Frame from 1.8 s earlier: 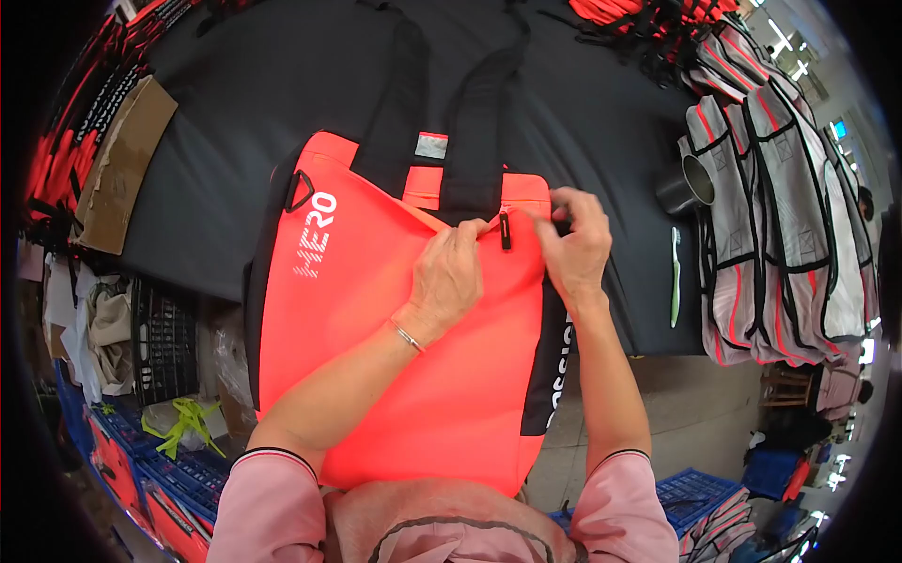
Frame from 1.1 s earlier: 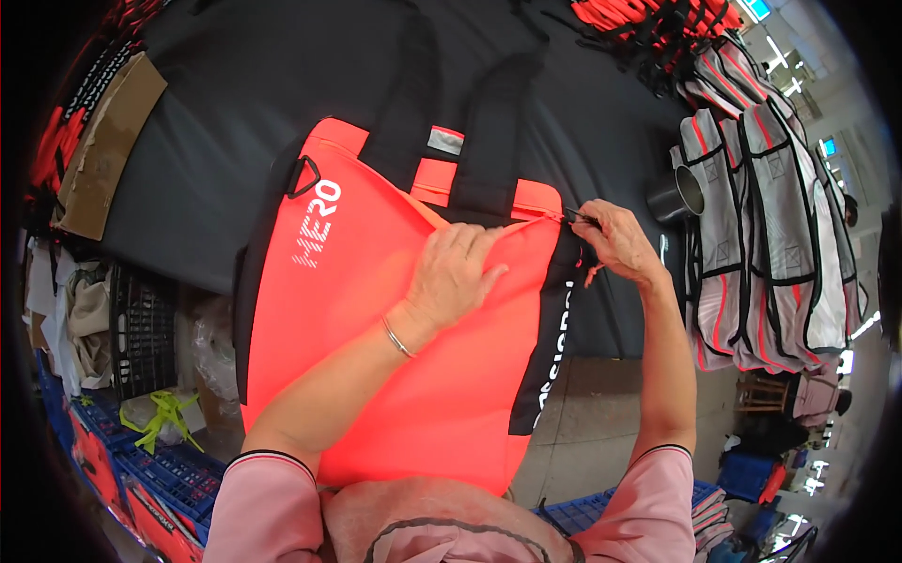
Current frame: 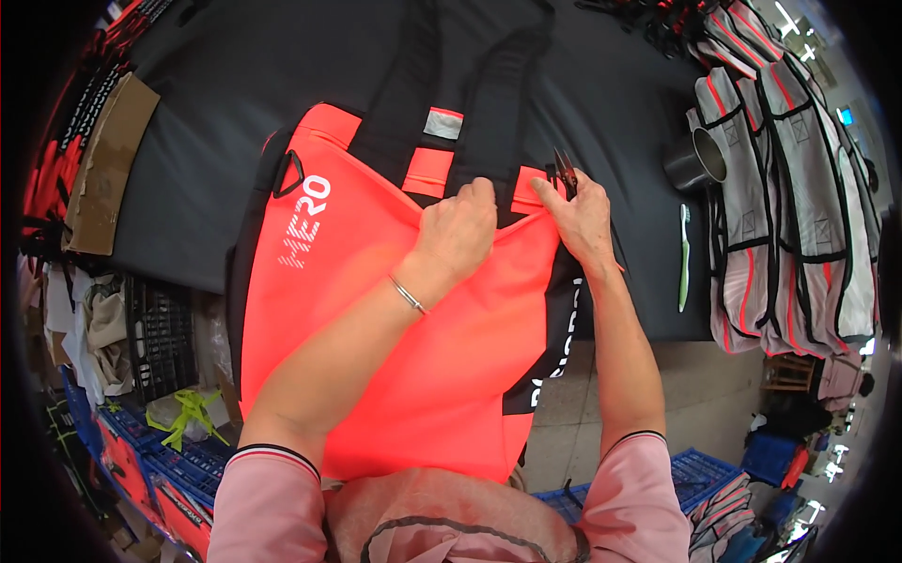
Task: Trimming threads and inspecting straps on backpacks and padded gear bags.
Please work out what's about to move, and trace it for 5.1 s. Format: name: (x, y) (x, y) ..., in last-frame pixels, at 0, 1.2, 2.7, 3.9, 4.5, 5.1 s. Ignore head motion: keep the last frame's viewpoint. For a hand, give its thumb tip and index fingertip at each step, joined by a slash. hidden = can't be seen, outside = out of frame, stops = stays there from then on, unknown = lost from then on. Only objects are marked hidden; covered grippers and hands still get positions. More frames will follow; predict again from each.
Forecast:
black thread snips: (565, 173) (515, 165) (478, 193) (560, 187) (555, 193) (519, 203)
left hand: (488, 205)/(478, 204) (449, 215)/(447, 209) (429, 202)/(420, 206) (493, 235)/(485, 220) (487, 225)/(474, 212) (485, 270)/(491, 237)
right hand: (535, 178)/(558, 195) (510, 172)/(522, 153) (478, 202)/(490, 184) (538, 196)/(552, 179) (543, 204)/(552, 187) (522, 214)/(528, 194)

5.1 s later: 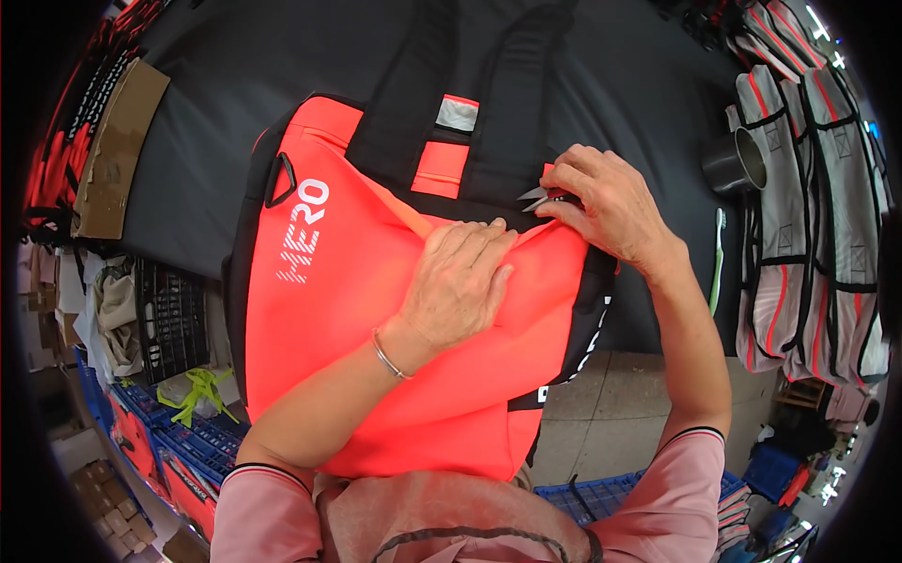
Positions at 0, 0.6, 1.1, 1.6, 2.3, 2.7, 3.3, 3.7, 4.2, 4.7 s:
neon red and black HERO backpack: (411, 296) (414, 289) (407, 303) (408, 288) (377, 310) (402, 317) (405, 331) (396, 323) (417, 311) (441, 326)
black thread snips: (544, 196) (569, 183) (509, 144) (411, 95) (373, 189) (360, 147) (459, 172) (475, 175) (544, 213) (547, 221)
left hand: (502, 267)/(511, 231) (497, 318)/(510, 249) (348, 150)/(363, 109) (332, 161)/(311, 131) (273, 144)/(317, 135) (291, 166)/(315, 165) (332, 275)/(303, 244) (322, 244)/(300, 229) (274, 214)/(333, 228) (364, 262)/(341, 236)
right hand: (546, 208)/(554, 186) (565, 193)/(580, 179) (498, 140)/(490, 129) (394, 102)/(398, 94) (341, 218)/(348, 197) (333, 150)/(351, 138) (416, 175)/(428, 153) (439, 164)/(451, 178) (528, 207)/(538, 204) (526, 212)/(539, 209)

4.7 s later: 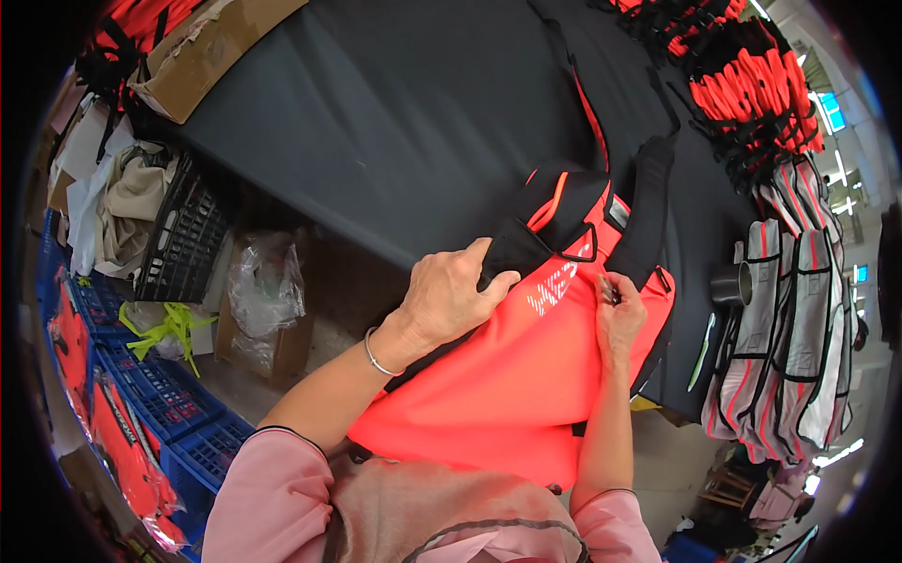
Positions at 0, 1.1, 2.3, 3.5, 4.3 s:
black thread snips: (609, 290) (557, 276) (555, 273) (549, 269) (559, 277)
left hand: (511, 275)/(480, 245) (519, 288)/(510, 253) (518, 289)/(506, 257) (516, 290)/(502, 262) (517, 286)/(495, 268)
right hand: (596, 279)/(605, 279) (548, 290)/(575, 264) (551, 283)/(567, 269) (536, 272)/(561, 266) (546, 279)/(566, 281)

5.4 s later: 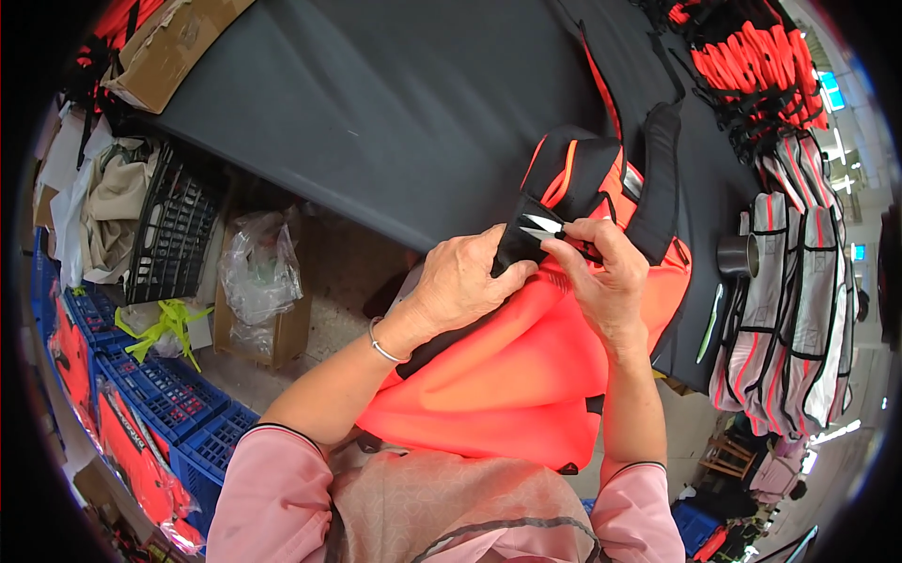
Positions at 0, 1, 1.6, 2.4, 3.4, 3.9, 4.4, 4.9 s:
black thread snips: (552, 231) (547, 234) (545, 232) (551, 240) (549, 256) (563, 275) (526, 253) (586, 277)
right hand: (547, 241)/(571, 233) (539, 242)/(565, 239) (540, 238)/(565, 235) (541, 248)/(567, 246) (542, 260)/(548, 207) (539, 280)/(549, 273) (525, 240)/(528, 220) (558, 278)/(577, 260)

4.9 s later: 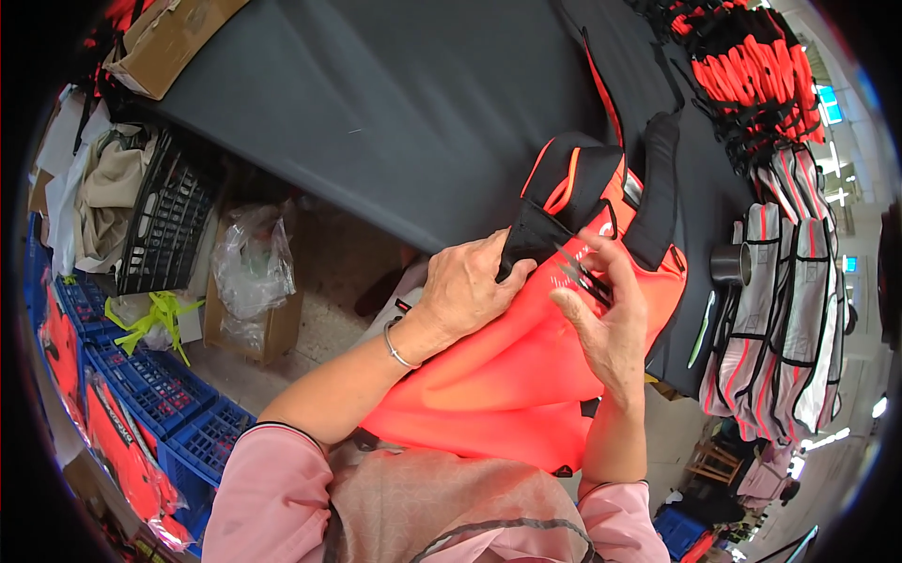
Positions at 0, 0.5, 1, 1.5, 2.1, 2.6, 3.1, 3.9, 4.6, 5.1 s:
neon red and black HERO backpack: (533, 329) (533, 330) (532, 330) (533, 328) (513, 317) (493, 324) (497, 328) (524, 293) (538, 294) (536, 292)
black thread snips: (588, 280) (545, 240) (547, 240) (547, 237) (569, 213) (560, 205) (568, 200) (624, 224) (628, 254) (641, 201)
left hand: (528, 264)/(517, 239) (529, 262)/(520, 240) (527, 263)/(519, 240) (527, 262)/(517, 241) (404, 283)/(393, 237) (405, 377)/(409, 323) (414, 362)/(385, 314) (549, 167)/(573, 146) (552, 191)/(531, 181) (565, 205)/(557, 192)
right hand: (560, 281)/(579, 263) (541, 249)/(564, 242) (546, 246)/(565, 246) (539, 242)/(561, 245) (518, 218)/(565, 185) (520, 209)/(565, 171) (529, 198)/(566, 165) (629, 237)/(631, 214) (624, 257)/(622, 256) (630, 193)/(621, 196)

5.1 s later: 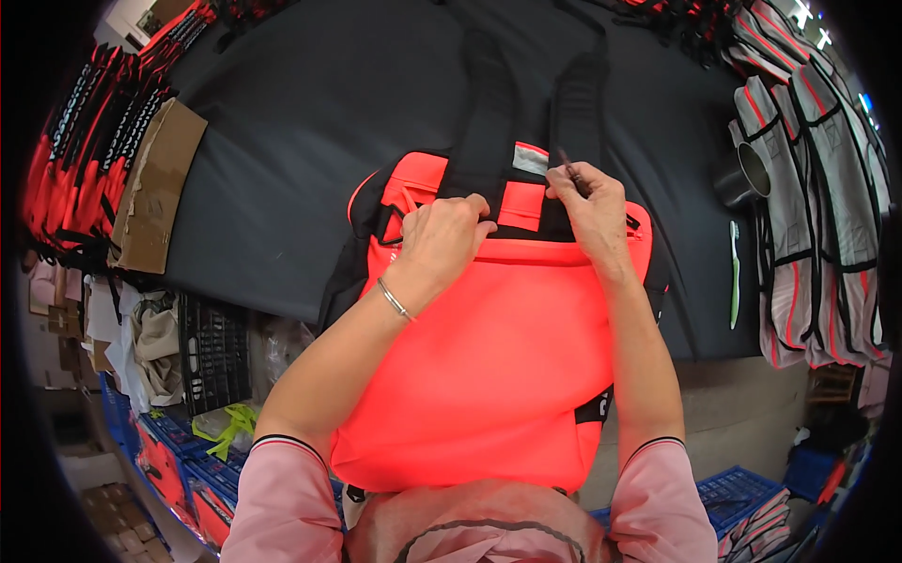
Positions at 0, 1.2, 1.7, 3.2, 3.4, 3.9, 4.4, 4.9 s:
neon red and black HERO backpack: (493, 324) (491, 329) (489, 331) (482, 340) (480, 339) (482, 342) (476, 338) (479, 335)
black thread snips: (572, 173) (502, 224) (506, 219) (477, 294) (477, 293) (484, 220) (446, 223) (443, 193)
left hand: (490, 223)/(477, 214) (475, 225)/(469, 220) (484, 248)/(480, 247) (407, 225)/(410, 210) (422, 233)/(426, 213) (422, 226)/(419, 223) (424, 227)/(422, 222) (347, 186)/(354, 184)
right hand: (552, 172)/(550, 180) (496, 233)/(520, 221) (498, 224)/(523, 212) (479, 309)/(471, 273) (477, 312)/(471, 272) (470, 238)/(472, 222) (449, 232)/(465, 216) (439, 194)/(453, 176)

